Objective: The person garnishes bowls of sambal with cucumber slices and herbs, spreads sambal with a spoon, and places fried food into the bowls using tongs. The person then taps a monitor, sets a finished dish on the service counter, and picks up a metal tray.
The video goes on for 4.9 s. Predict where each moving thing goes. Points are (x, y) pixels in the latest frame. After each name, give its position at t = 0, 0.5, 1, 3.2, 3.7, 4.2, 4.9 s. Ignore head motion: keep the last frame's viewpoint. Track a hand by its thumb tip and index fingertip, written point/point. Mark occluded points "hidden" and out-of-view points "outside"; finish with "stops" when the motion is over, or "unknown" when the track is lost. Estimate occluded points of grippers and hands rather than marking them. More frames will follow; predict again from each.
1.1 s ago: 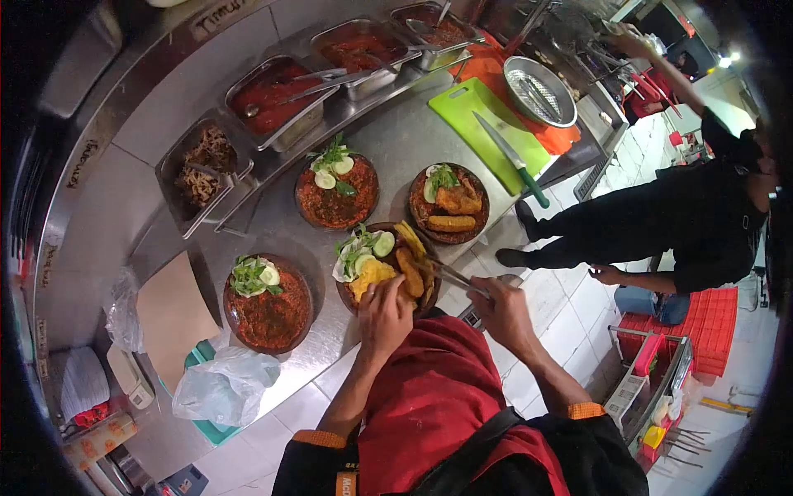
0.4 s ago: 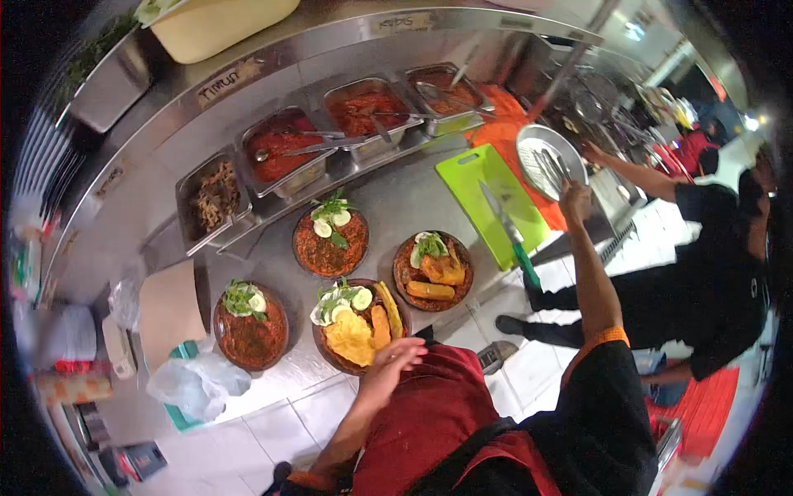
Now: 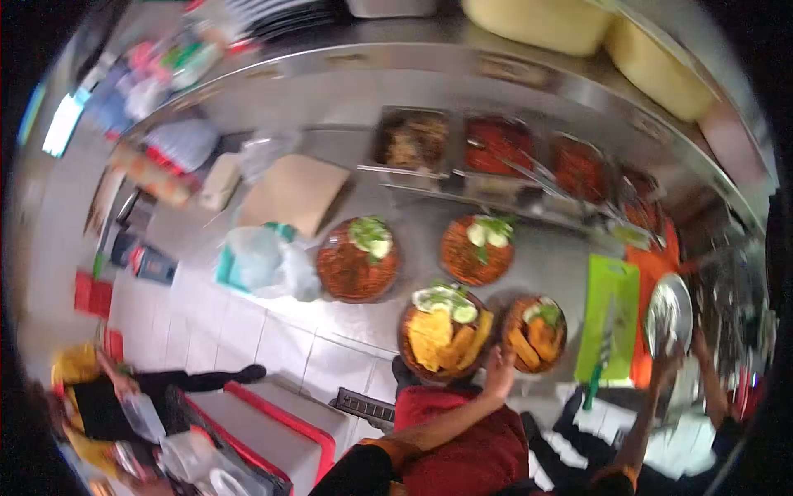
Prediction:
brown bowl of fried chicken, sambal and garnish: (534, 334) (528, 334) (176, 311) hidden hidden hidden (88, 362)
left hand: (510, 350)/(504, 349) (500, 339)/(498, 339) (177, 328)/(190, 324) unknown
right hand: (664, 347)/(668, 339) (629, 303)/(627, 291) (193, 311)/(201, 308) unknown

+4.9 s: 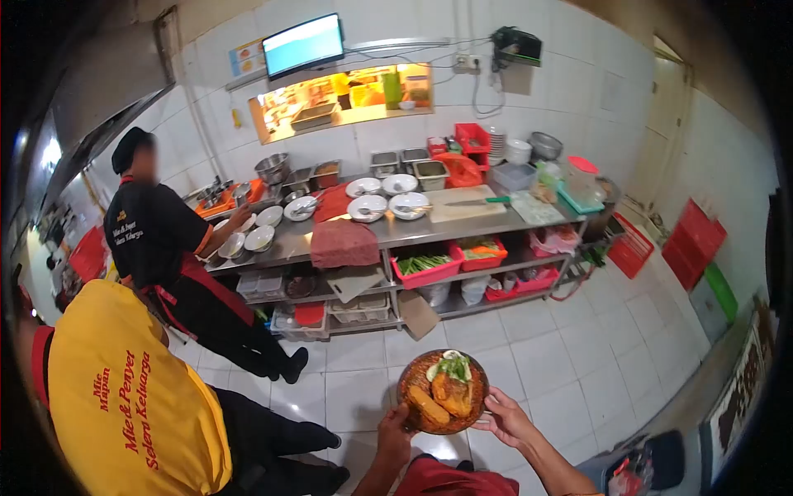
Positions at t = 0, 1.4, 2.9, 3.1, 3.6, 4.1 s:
brown bowl of fried chicken, sambal and garnish: (442, 391) (353, 114) (343, 114) (343, 114) hidden hidden
rectangular metal tray with wire rack: (313, 117) (313, 117) (302, 191) (302, 259) (366, 434) outside
left hand: (403, 408)/(411, 403) (343, 252)/(334, 243) (298, 183)/(297, 194) (312, 278)/(305, 281) (415, 484)/(407, 475) unknown
right hand: (487, 398)/(478, 388) (365, 117)/(366, 119) (314, 181)/(308, 177) (324, 245)/(305, 239) (337, 358)/(322, 360) outside

